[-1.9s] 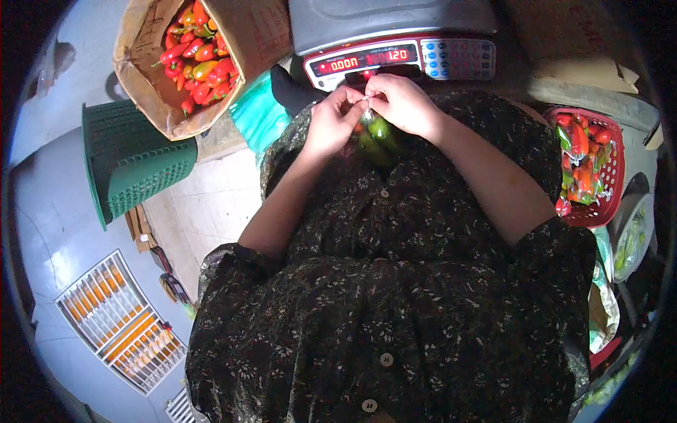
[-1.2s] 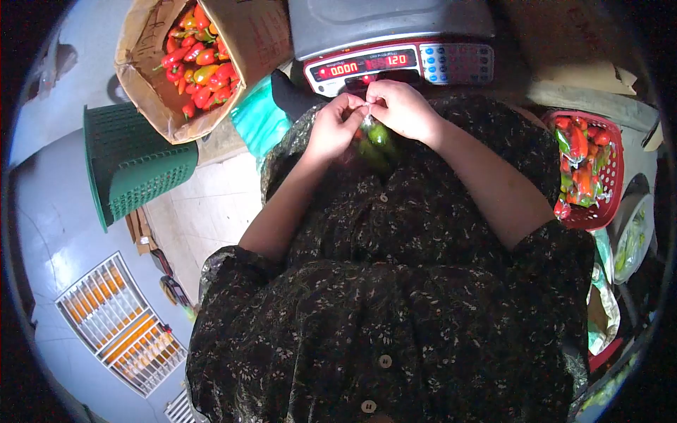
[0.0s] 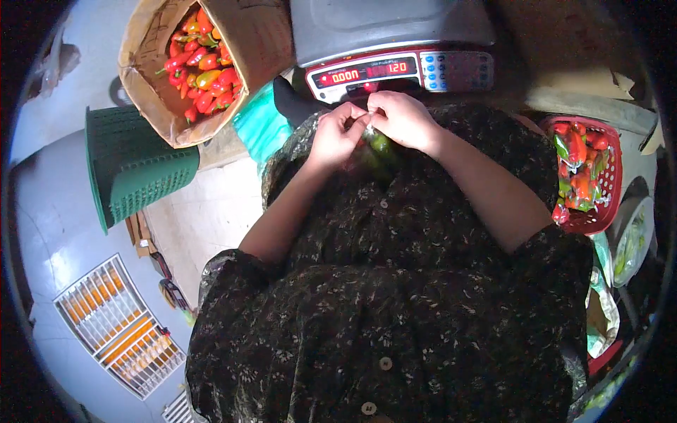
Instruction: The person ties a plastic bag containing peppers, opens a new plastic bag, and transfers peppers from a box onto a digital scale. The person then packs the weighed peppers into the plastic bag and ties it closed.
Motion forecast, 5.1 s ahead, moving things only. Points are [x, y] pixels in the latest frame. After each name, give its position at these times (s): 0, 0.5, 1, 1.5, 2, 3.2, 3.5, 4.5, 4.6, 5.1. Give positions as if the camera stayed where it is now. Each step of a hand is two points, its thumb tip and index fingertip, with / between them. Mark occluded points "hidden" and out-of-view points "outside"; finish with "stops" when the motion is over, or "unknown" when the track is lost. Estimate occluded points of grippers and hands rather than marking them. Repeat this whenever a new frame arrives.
right hand: [370, 117]/[378, 112] [373, 113]/[376, 110] [367, 114]/[368, 112] [371, 111]/[375, 108] [364, 115]/[374, 113] [364, 112]/[364, 115] [362, 111]/[362, 115] [366, 117]/[371, 115] stops

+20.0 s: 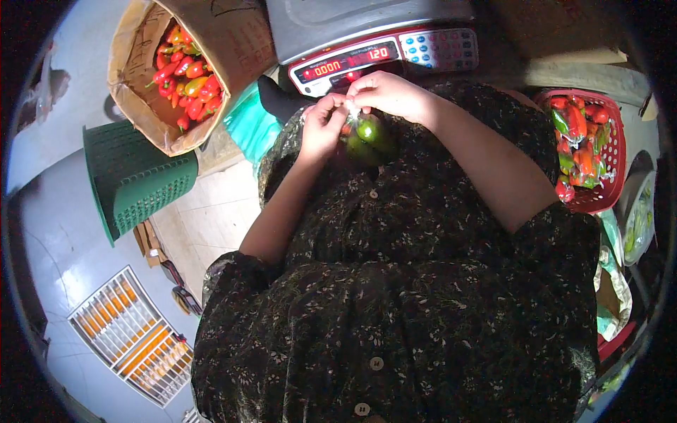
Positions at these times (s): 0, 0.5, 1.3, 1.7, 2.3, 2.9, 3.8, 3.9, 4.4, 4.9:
left hand: [345, 109]/[351, 107] [345, 104]/[343, 106] [347, 104]/[343, 99] [348, 106]/[346, 101] [349, 106]/[344, 103] [349, 106]/[343, 103] [345, 105]/[341, 101] [345, 105]/[341, 101] [343, 104]/[339, 102] [337, 103]/[336, 103]

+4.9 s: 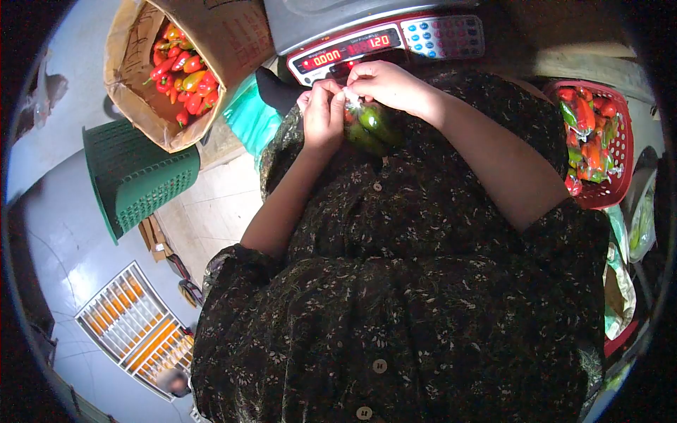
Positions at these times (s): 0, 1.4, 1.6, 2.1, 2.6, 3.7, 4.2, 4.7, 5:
clear plastic bag of green and red peppers: [371, 127] [369, 130] [371, 130] [369, 132] [379, 153] [594, 146] [573, 144] stops
left hand: [338, 93]/[336, 93] [342, 95]/[348, 93] [343, 95]/[349, 90] [344, 96]/[348, 97] [329, 95]/[338, 93] [301, 106]/[302, 103] [255, 136]/[251, 127] [259, 134]/[257, 131] [257, 134]/[260, 130]
right hand: [346, 91]/[349, 94] [345, 93]/[351, 95] [346, 93]/[351, 96] [357, 93]/[357, 95] [390, 113]/[397, 109] [572, 116]/[569, 110] [377, 89]/[369, 96] [364, 128]/[361, 131] [365, 129]/[362, 131]

